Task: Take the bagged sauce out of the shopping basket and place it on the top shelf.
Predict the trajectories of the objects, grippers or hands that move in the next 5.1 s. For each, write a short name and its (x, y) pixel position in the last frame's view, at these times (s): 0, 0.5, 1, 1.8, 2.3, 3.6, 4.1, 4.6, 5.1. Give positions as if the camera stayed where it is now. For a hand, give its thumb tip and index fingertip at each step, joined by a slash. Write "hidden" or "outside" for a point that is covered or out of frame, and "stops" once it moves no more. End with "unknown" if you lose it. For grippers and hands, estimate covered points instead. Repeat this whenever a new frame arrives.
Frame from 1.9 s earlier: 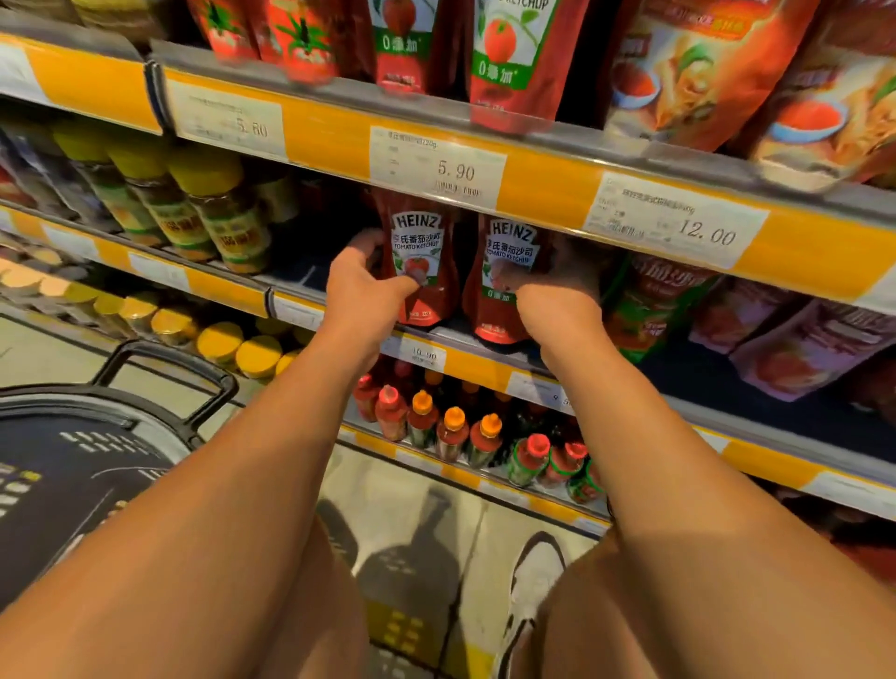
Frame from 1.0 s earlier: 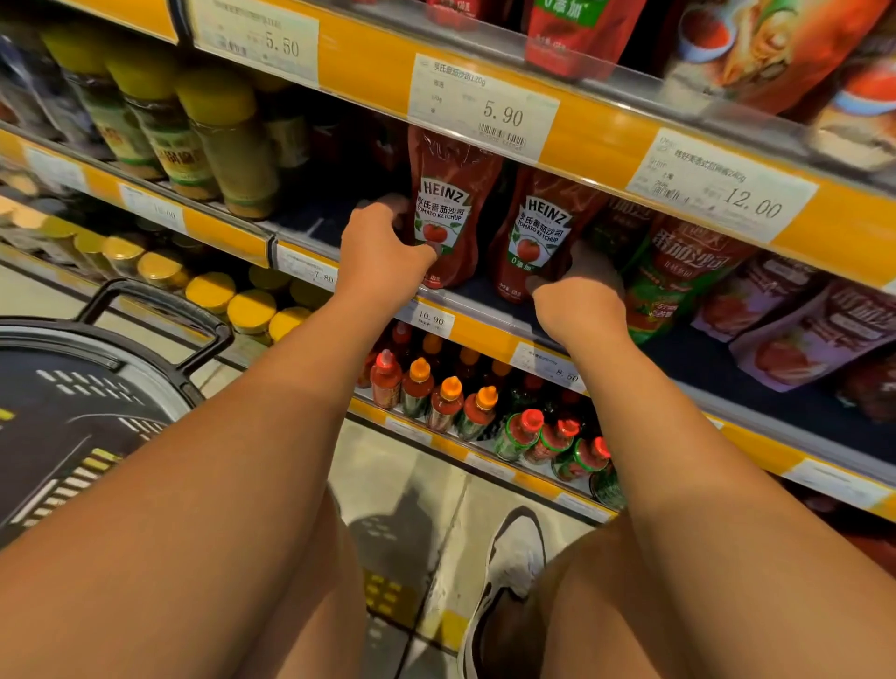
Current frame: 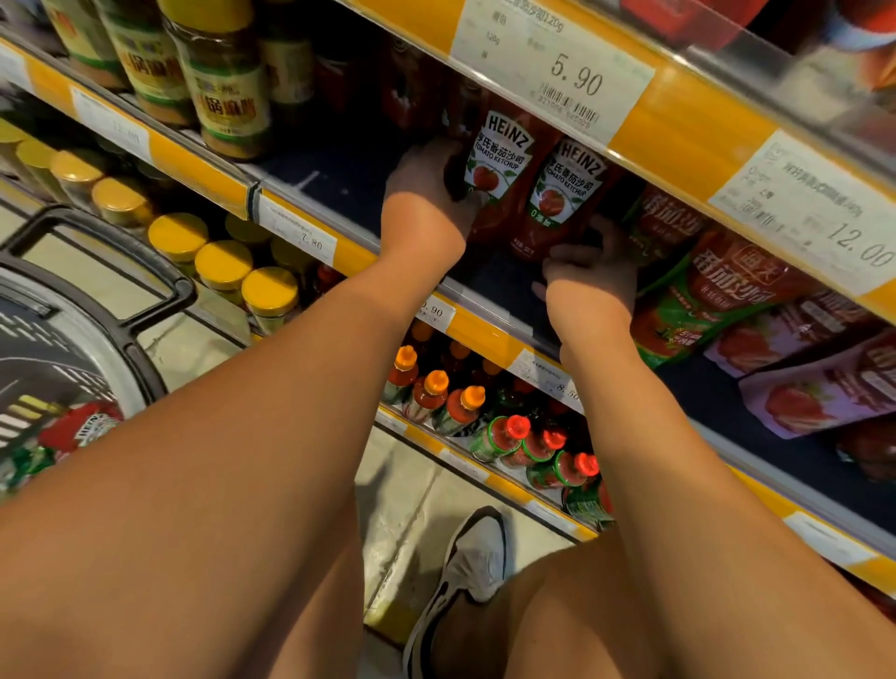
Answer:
red Heinz ketchup pouch: (84, 427) (84, 427) (84, 427) (84, 427) (62, 452) (126, 435) (59, 435) outside (88, 338)
red tomato sauce pouch with green top: hidden hidden hidden outside outside (38, 525) (8, 570) outside outside
left hand: (480, 190)/(462, 155) (444, 199)/(427, 157) (12, 380)/(27, 329) outside outside (70, 529)/(58, 554) (33, 592)/(23, 597) outside outside
right hand: (545, 268)/(584, 219) (528, 277)/(531, 254) (268, 369)/(262, 321) outside (32, 482)/(26, 470) (59, 494)/(94, 475) outside/(28, 466) outside outside

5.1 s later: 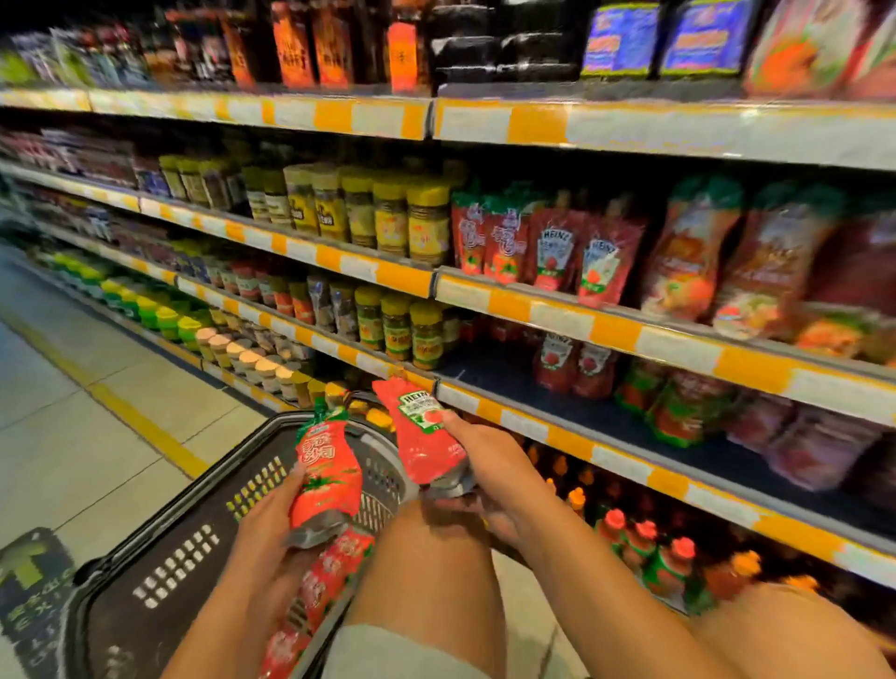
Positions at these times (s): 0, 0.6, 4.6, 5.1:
red Heinz ketchup pouch: (424, 427) (594, 430) (633, 369) (610, 367)
red tomato sauce pouch with green top: (323, 469) (504, 407) (504, 308) (499, 320)
left hand: (309, 461)/(322, 474) (497, 416)/(498, 425) (519, 343)/(507, 332) (500, 352)/(491, 351)
right hand: (436, 421)/(431, 446) (585, 438)/(595, 437) (591, 402)/(605, 383) (592, 414)/(598, 402)

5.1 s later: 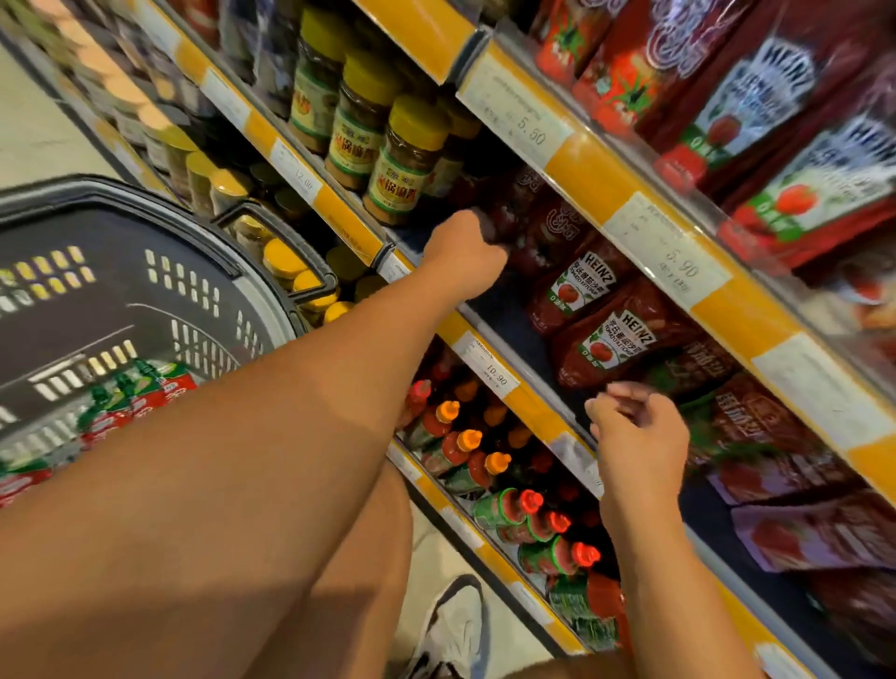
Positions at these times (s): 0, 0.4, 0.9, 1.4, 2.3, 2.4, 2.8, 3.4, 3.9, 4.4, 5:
red tomato sauce pouch with green top: hidden hidden (43, 525) (43, 525) (37, 497) (46, 495) (73, 493) (68, 491) (34, 461) (26, 416) (229, 360)
red tomato sauce pouch with green top: hidden hidden (98, 457) (98, 457) (97, 443) (99, 444) (100, 439) (122, 432) (87, 396) (114, 355) (437, 372)
left hand: (503, 247)/(488, 238) (226, 340)/(235, 331) outside outside (71, 502)/(46, 537) (68, 508)/(36, 532) (68, 506)/(19, 506) (56, 488)/(38, 506) (19, 444)/(27, 454) (30, 394)/(79, 390) (227, 325)/(282, 344)
right hand: (595, 399)/(612, 388) (494, 373)/(505, 346) (30, 393)/(67, 331) (94, 433)/(135, 390) (98, 478)/(137, 458) (92, 475)/(126, 455) (70, 482)/(111, 473) (136, 426)/(139, 414) (74, 394)/(97, 383) (82, 346)/(124, 340) (454, 374)/(448, 370)

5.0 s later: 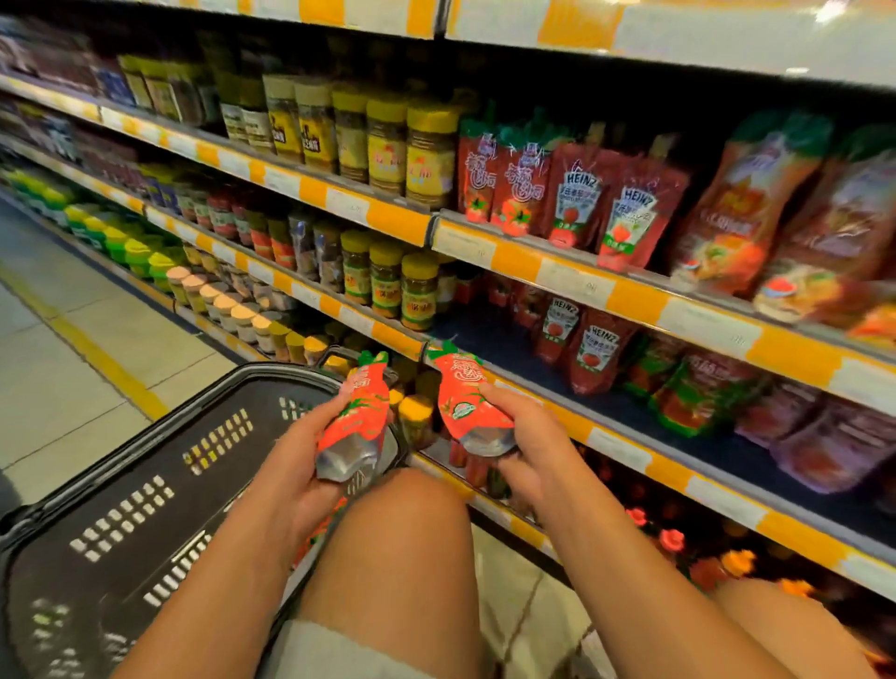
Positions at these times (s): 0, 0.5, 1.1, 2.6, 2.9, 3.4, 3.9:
red tomato sauce pouch with green top: (357, 417) (460, 359) (477, 321) (474, 307) (482, 306) (482, 305) (476, 297)
red tomato sauce pouch with green top: (469, 399) (537, 373) (530, 333) (523, 317) (522, 314) (518, 314) (512, 304)
left hand: (353, 399)/(379, 404) (463, 359)/(455, 357) (477, 330)/(467, 309) (471, 325)/(461, 300) (474, 326)/(468, 296) (472, 321)/(463, 293) (462, 316)/(456, 285)
right hand: (473, 391)/(474, 395) (526, 383)/(542, 367) (525, 345)/(538, 323) (522, 346)/(542, 313) (524, 339)/(526, 351) (510, 333)/(518, 329) (504, 346)/(513, 315)

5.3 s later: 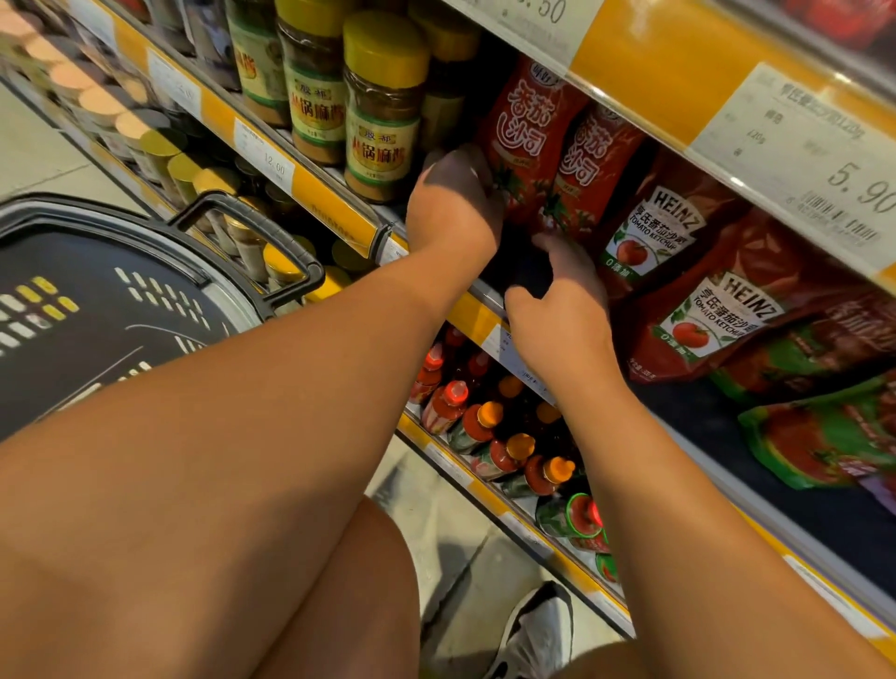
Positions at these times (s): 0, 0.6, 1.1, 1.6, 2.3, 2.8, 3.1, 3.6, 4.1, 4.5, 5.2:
red tomato sauce pouch with green top: (528, 129) (510, 160) stops
red tomato sauce pouch with green top: (588, 165) (579, 187) stops
red tomato sauce pouch with green top: hidden hidden (163, 463) (163, 463) (179, 444) (170, 442) (138, 430) (152, 443) (151, 441) (147, 514) outside
red tomato sauce pouch with green top: hidden hidden (236, 411) (236, 411) (237, 414) (255, 414) (269, 413) (241, 417) (223, 413) (159, 401) (221, 322)
left hand: (492, 184)/(483, 181) (433, 163)/(425, 188) outside (20, 551)/(24, 560) (214, 477)/(170, 485) (181, 469)/(187, 458) (178, 491)/(207, 447) (156, 470)/(141, 478) (152, 465)/(152, 465) (134, 484)/(129, 485) outside
right hand: (523, 285)/(541, 231) (476, 291)/(465, 264) (165, 416)/(163, 394) (47, 506)/(69, 481) (147, 444)/(165, 428) (165, 429)/(183, 420) (138, 444)/(157, 430) (102, 452)/(135, 425) (92, 437)/(124, 404) (0, 435)/(33, 398) outside/(25, 299)

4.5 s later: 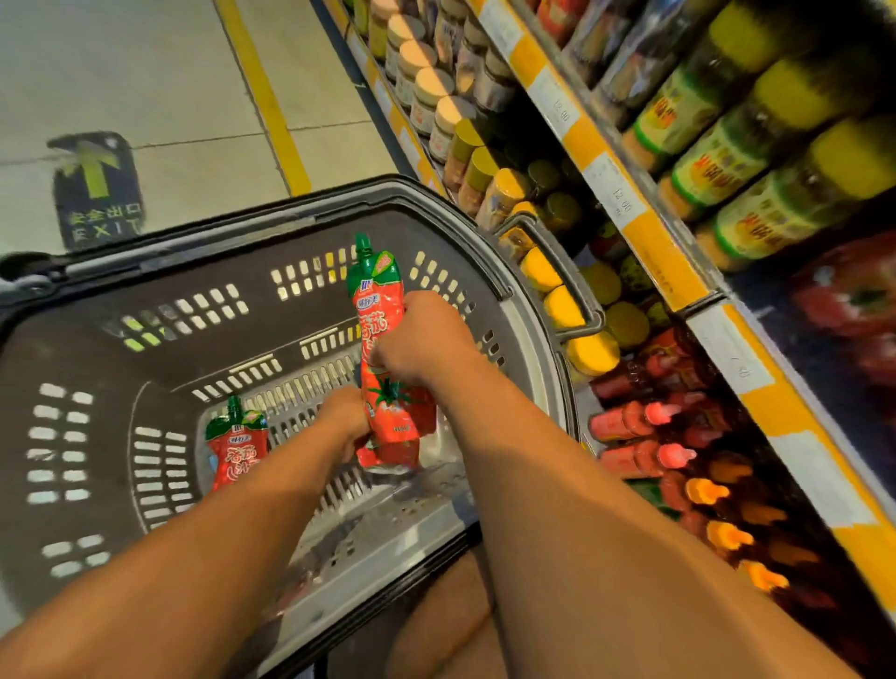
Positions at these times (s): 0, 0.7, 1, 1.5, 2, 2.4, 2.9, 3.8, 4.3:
red tomato sauce pouch with green top: (385, 441) (368, 327) (560, 353) (842, 432) (814, 363) (832, 322) (877, 297) (862, 276) (871, 270)
red tomato sauce pouch with green top: (385, 343) (515, 315) (654, 390) (778, 426) (784, 406) (773, 389) (819, 358) (833, 349) (858, 338)
left hand: (388, 414)/(385, 413) (376, 359)/(393, 336) (587, 388)/(594, 355) outside/(883, 433) (876, 366)/(853, 355) (875, 319)/(872, 305) outside (851, 290)/(848, 232) (852, 290)/(844, 234)
right hand: (369, 349)/(389, 327) (613, 344)/(620, 310) (876, 499)/(884, 480) outside outside outside outside outside outside

